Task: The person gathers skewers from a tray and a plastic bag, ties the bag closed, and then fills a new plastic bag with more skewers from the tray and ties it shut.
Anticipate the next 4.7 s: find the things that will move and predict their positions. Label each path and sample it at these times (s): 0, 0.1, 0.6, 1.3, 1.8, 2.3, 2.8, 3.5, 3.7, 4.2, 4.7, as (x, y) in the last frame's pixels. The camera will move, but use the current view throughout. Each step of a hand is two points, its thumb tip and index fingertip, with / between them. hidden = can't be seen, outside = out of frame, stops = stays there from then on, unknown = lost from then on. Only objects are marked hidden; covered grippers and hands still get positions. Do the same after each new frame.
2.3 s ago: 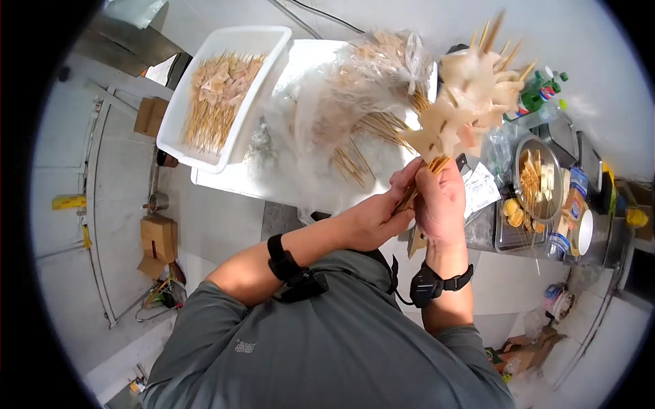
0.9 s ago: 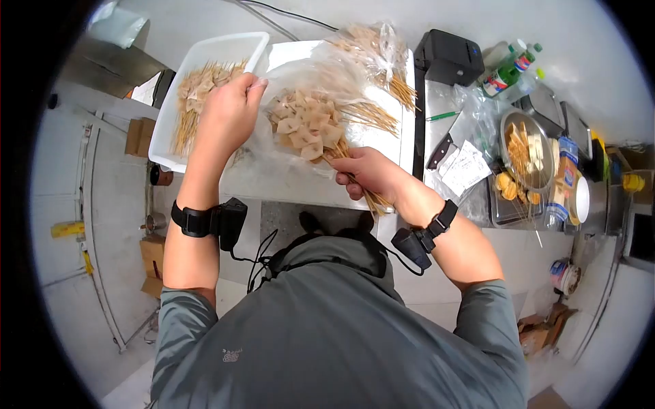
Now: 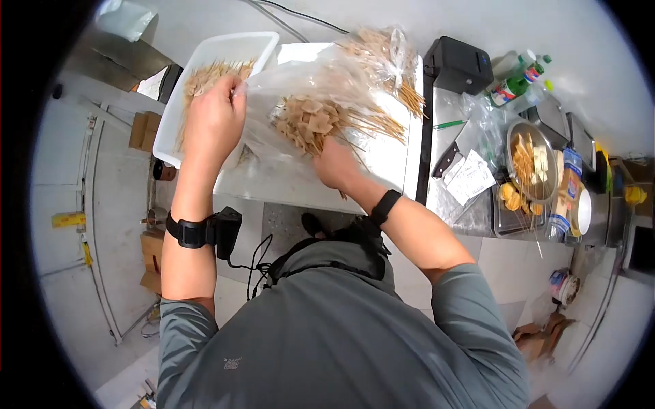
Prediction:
clear plastic bag: (299, 97) (300, 96) (305, 96) (289, 95) (280, 101) (291, 111) (291, 113) (292, 114) (291, 113) (278, 114) (266, 113)
bunch of meat skewers: (315, 128) (315, 127) (310, 126) (306, 124) (320, 119) (289, 119) stops
bunch of meat skewers: hidden hidden hidden hidden hidden (179, 104) (190, 99) (191, 97) (195, 95) (191, 88) (191, 87)
left hand: (244, 85)/(238, 84) (248, 85)/(242, 85) (266, 99)/(260, 97) (257, 93)/(257, 88) (288, 136)/(284, 116) (203, 131)/(200, 125) (197, 123)/(187, 114) (198, 119)/(197, 114) (203, 117)/(201, 113) (195, 111)/(200, 108) (196, 108)/(199, 106)
right hand: (320, 154)/(327, 149) (316, 154)/(325, 148) (311, 148)/(321, 142) (307, 146)/(319, 139) (305, 145)/(311, 139) (322, 149)/(324, 131) (324, 168)/(327, 153) (326, 170)/(330, 165) (325, 172)/(329, 166) (326, 157)/(334, 153) (318, 150)/(326, 142)

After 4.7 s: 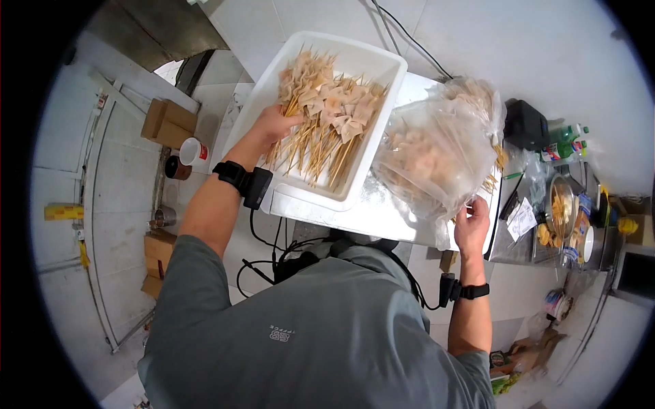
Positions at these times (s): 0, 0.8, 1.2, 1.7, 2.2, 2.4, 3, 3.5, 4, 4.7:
clear plastic bag: (432, 160) (438, 152) (438, 152) (438, 152) (438, 152) (438, 152) (438, 152) (438, 152) (438, 152) (511, 160)
bunch of meat skewers: (300, 88) (291, 82) (290, 66) (287, 55) (300, 53) (317, 55) (393, 92) (424, 88) (521, 122) (512, 218)
left hand: (301, 115)/(300, 113) (298, 103)/(294, 112) (312, 100)/(314, 106) (336, 100)/(337, 102) (351, 102)/(352, 102) (363, 110)/(367, 117) (373, 160)/(362, 135) (374, 178)/(370, 160) (425, 165)/(425, 158) (471, 153)/(473, 137)
right hand: (461, 201)/(465, 194) (443, 194)/(460, 179) (342, 150)/(340, 143) (360, 121)/(345, 125) (369, 118)/(355, 123) (372, 121)/(363, 127) (356, 123)/(353, 121) (381, 113)/(377, 120) (468, 134)/(459, 149) (513, 236)/(517, 230)

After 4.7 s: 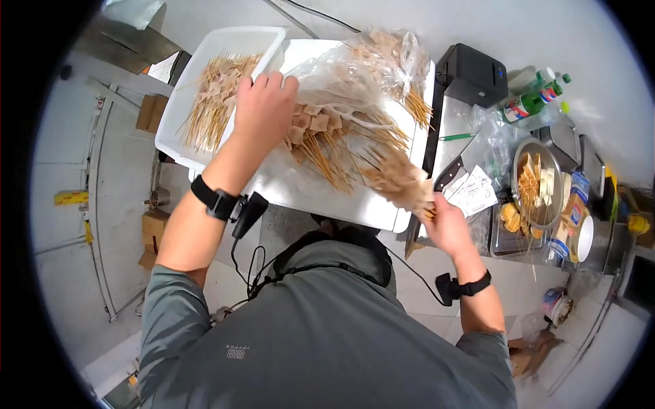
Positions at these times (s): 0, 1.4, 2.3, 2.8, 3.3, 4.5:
clear plastic bag: (327, 92) (296, 90) (305, 86) (304, 107) (306, 125) (329, 108)
bunch of meat skewers: (401, 181) (338, 105) (336, 105) (342, 114) hidden hidden
left hand: (295, 100)/(290, 82) (290, 59)/(276, 68) (292, 96)/(278, 85) (301, 172)/(310, 167) (287, 196)/(297, 184) (320, 125)/(324, 145)
right hand: (421, 210)/(430, 201) (364, 123)/(370, 113) (342, 132)/(358, 109) (362, 143)/(373, 122) (326, 174)/(339, 127) (348, 162)/(359, 139)

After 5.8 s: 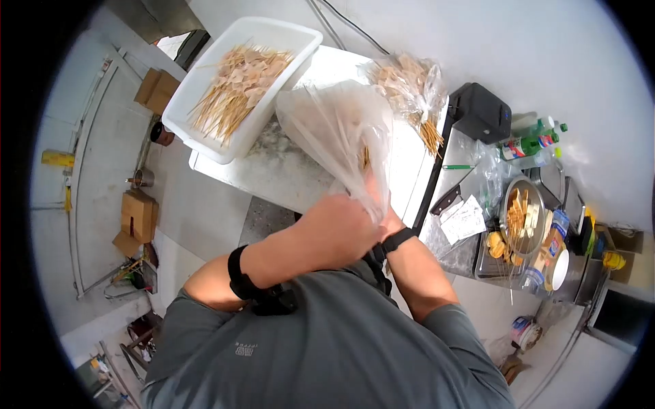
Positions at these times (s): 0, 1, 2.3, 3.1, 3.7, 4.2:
clear plastic bag: (340, 128) (334, 129) (322, 123) stops
left hand: (373, 226)/(364, 217) (333, 153)/(314, 148) (326, 126)/(335, 125) (339, 125)/(343, 124) (341, 123)/(343, 127) (349, 130)/(354, 130)
right hand: (341, 186)/(365, 157) (345, 136)/(336, 137) (345, 174)/(346, 166) (348, 148)/(350, 144) (363, 128)/(377, 122) (384, 132)/(381, 125)

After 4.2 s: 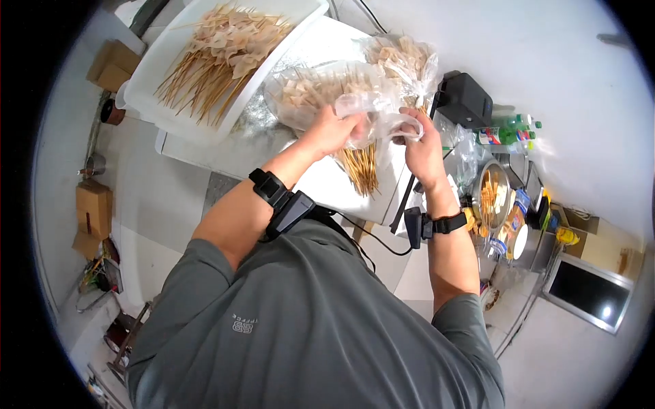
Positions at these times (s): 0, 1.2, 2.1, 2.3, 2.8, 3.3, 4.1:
left hand: (364, 115)/(366, 114) (357, 113)/(354, 112) (365, 131)/(369, 119) (359, 141)/(366, 132) (374, 140)/(374, 130) (357, 117)/(359, 123) (366, 121)/(361, 115)
right hand: (402, 123)/(398, 114) (382, 151)/(401, 128) (365, 111)/(370, 115) (373, 102)/(378, 111) (362, 130)/(352, 116) (382, 129)/(383, 130) (357, 142)/(361, 116)

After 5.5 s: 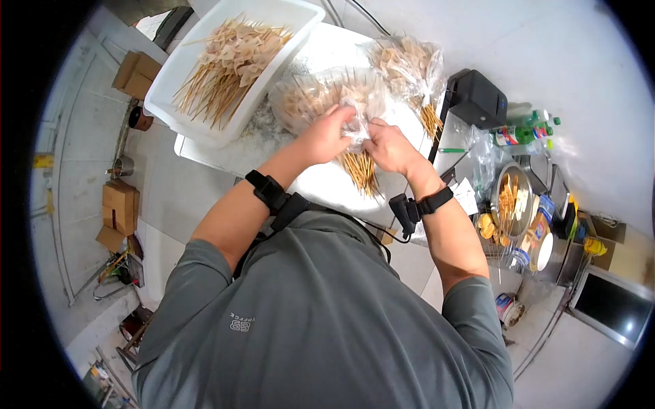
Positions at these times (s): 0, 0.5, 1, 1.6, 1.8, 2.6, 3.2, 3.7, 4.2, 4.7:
left hand: (347, 137)/(353, 116) (348, 131)/(352, 123) (352, 139)/(360, 122) (351, 118)/(356, 116) (351, 119)/(357, 115) (338, 116)/(346, 113) (313, 113)/(317, 118) (320, 149)/(309, 148) (273, 170)/(270, 179) (363, 141)/(361, 125)
right hand: (365, 139)/(366, 135) (365, 139)/(370, 134) (362, 136)/(359, 133) (364, 130)/(365, 134) (364, 133)/(367, 133) (368, 132)/(368, 131) (380, 126)/(381, 125) (381, 125)/(387, 128) (397, 131)/(400, 135) (354, 147)/(354, 138)

